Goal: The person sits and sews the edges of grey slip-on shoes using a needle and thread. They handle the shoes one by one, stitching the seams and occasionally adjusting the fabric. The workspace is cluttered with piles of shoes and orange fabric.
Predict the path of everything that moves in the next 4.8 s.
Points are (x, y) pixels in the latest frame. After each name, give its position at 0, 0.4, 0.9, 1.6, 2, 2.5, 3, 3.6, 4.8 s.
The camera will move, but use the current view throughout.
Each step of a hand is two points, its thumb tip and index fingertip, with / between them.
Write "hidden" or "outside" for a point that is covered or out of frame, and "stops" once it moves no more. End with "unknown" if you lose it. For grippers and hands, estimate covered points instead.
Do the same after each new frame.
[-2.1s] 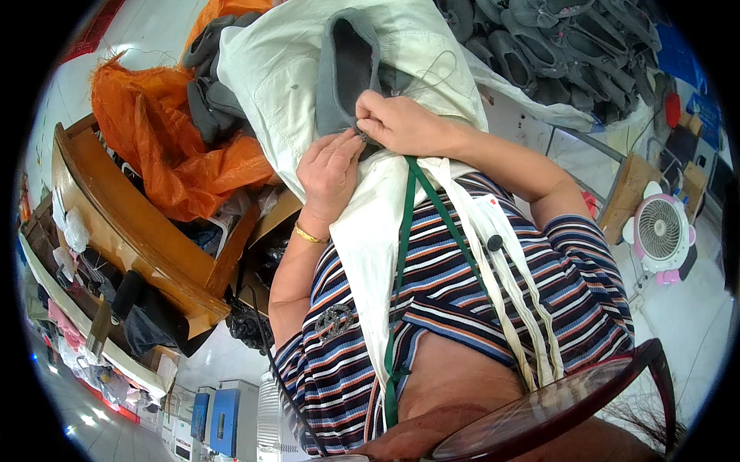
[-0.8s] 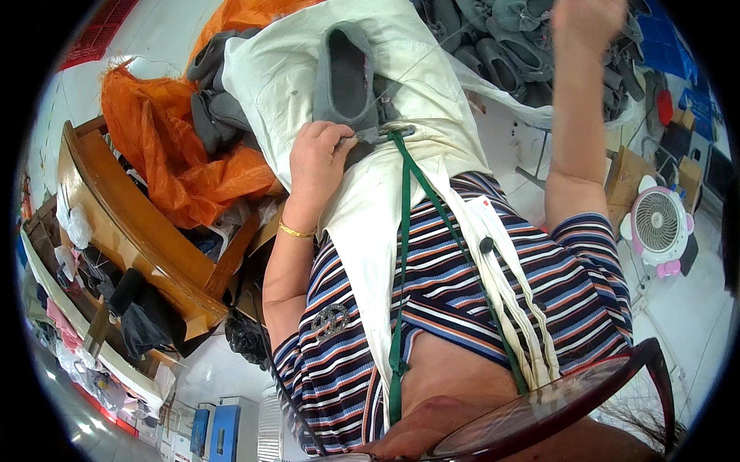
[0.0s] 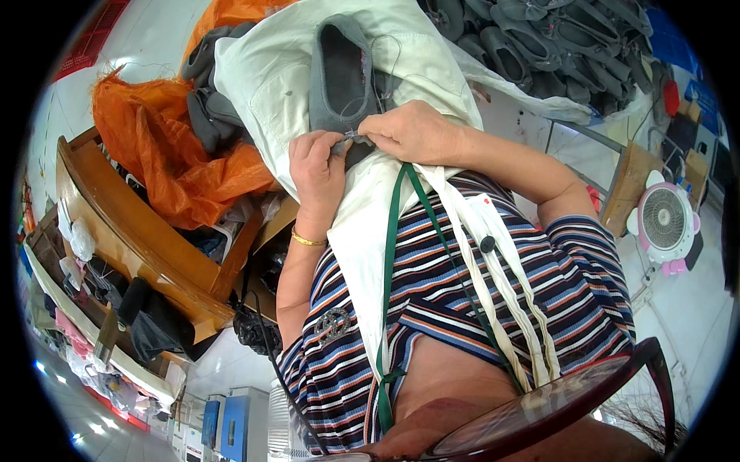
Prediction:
grey slip-on shoe with bow: (342, 83) (342, 83) (341, 82) (342, 81) (341, 79) (345, 83) (338, 83) (330, 82) (316, 114)
sewing needle with thread: (355, 131) (355, 132) (349, 132) (345, 128) (346, 122) (347, 114) (348, 106) (329, 87) (457, 9)
left hand: (343, 147)/(340, 138) (340, 150)/(341, 138) (337, 154)/(343, 141) (343, 152)/(347, 137) (346, 150)/(349, 142) (342, 150)/(347, 134) (338, 146)/(343, 131) (337, 144)/(338, 131) (230, 97)/(233, 90)
right hand: (373, 138)/(371, 135) (374, 137)/(372, 136) (365, 143)/(368, 134) (350, 128)/(354, 125) (321, 135)/(326, 130) unknown

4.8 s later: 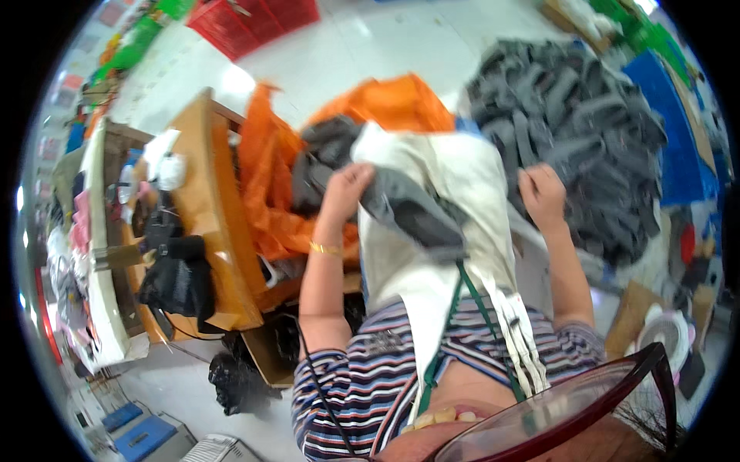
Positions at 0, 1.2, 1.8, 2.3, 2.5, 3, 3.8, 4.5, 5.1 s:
grey slip-on shoe with bow: (414, 215) (423, 216) (423, 215) (423, 215) (423, 214) (430, 210) (429, 221) stops
sewing needle with thread: (521, 171) (411, 187) (421, 194) (429, 159) (447, 165) (478, 187) (422, 195) (415, 197) (409, 195)
left hand: (366, 172)/(367, 169) (405, 211)/(397, 203) (399, 199)/(396, 204) (392, 195)/(389, 202) (391, 195)/(386, 201) (402, 199)/(396, 193) (400, 195)/(396, 200) stops
right hand: (522, 175)/(525, 178) (417, 209)/(411, 196) (422, 208)/(434, 202) (442, 151)/(440, 165) (455, 159)/(461, 178) (484, 184)/(479, 188) (431, 200)/(428, 199) (424, 200)/(423, 200) (418, 201)/(418, 199)

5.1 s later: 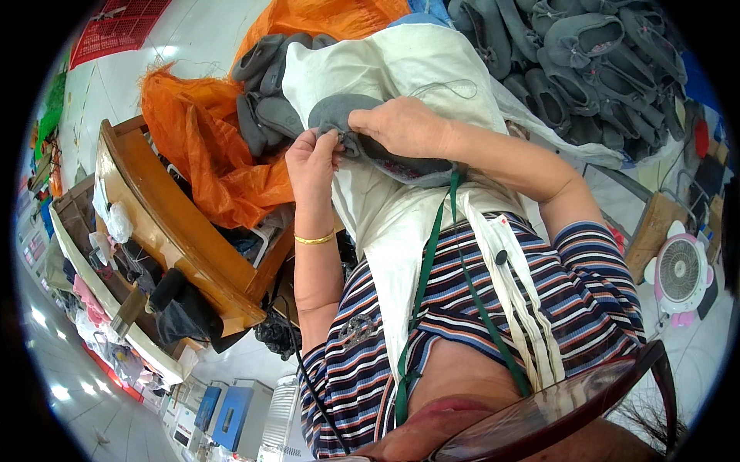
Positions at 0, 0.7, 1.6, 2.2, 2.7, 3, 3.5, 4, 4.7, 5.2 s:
grey slip-on shoe with bow: (379, 146) (369, 150) (382, 144) (386, 138) (382, 150) (378, 140) (375, 140) (376, 145) (350, 166) (385, 193)
sewing needle with thread: (348, 127) (340, 127) (318, 79) outside (351, 108) (355, 83) (366, 57) (374, 56) (357, 96) (402, 125)
left hand: (332, 131)/(335, 134) (328, 132)/(330, 133) (339, 127)/(340, 135) (333, 122)/(337, 135) (329, 135)/(345, 155) (315, 131)/(327, 139) (307, 131)/(318, 147) (355, 135)/(343, 114) (335, 113)/(344, 88) (380, 146)/(391, 127)
right hand: (363, 131)/(363, 127) (360, 130)/(357, 125) (320, 92)/(329, 98) (595, 1)/(602, 17) (359, 130)/(363, 117) (356, 100)/(366, 89) (371, 55)/(385, 78) (375, 57)/(383, 78) (367, 90)/(371, 118) (408, 123)/(406, 145)

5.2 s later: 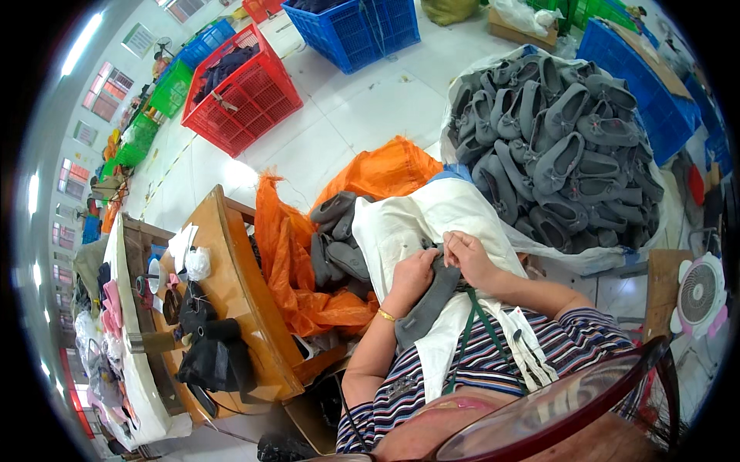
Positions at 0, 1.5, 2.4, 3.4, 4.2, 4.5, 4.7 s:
sewing needle with thread: (444, 240) hidden (454, 258) hidden (422, 248) (422, 243) (472, 218)
left hand: (428, 267)/(436, 253) (417, 255)/(420, 246) (438, 254)/(428, 267) (421, 251)/(423, 258) (417, 249)/(419, 255) stops
right hand: (448, 239)/(446, 253) (447, 239)/(448, 257) (460, 263)/(463, 258) (435, 250)/(434, 249) (429, 252)/(429, 249) (428, 242)/(427, 241) (473, 216)/(473, 221)

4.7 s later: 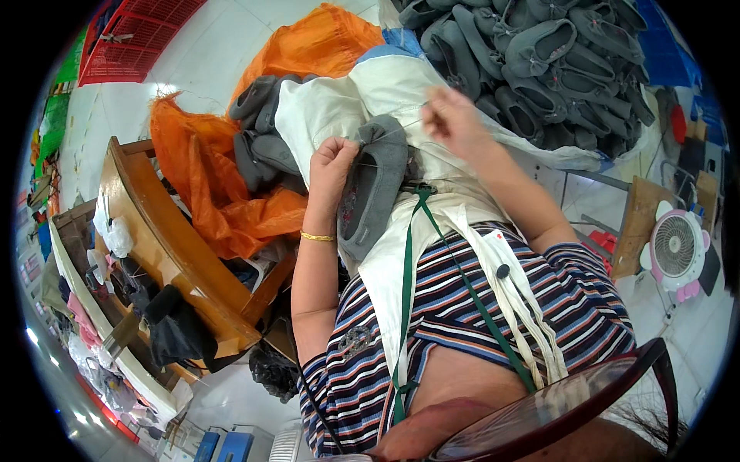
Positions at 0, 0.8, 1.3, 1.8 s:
sewing needle with thread: (427, 98) (544, 86) (583, 94) (410, 132)
left hand: (353, 144)/(355, 149) (373, 146)/(364, 141) (372, 141)/(362, 139) (372, 136)/(361, 146)
right hand: (429, 96)/(429, 102) (544, 86)/(544, 91) (585, 96)/(585, 95) (417, 139)/(422, 133)

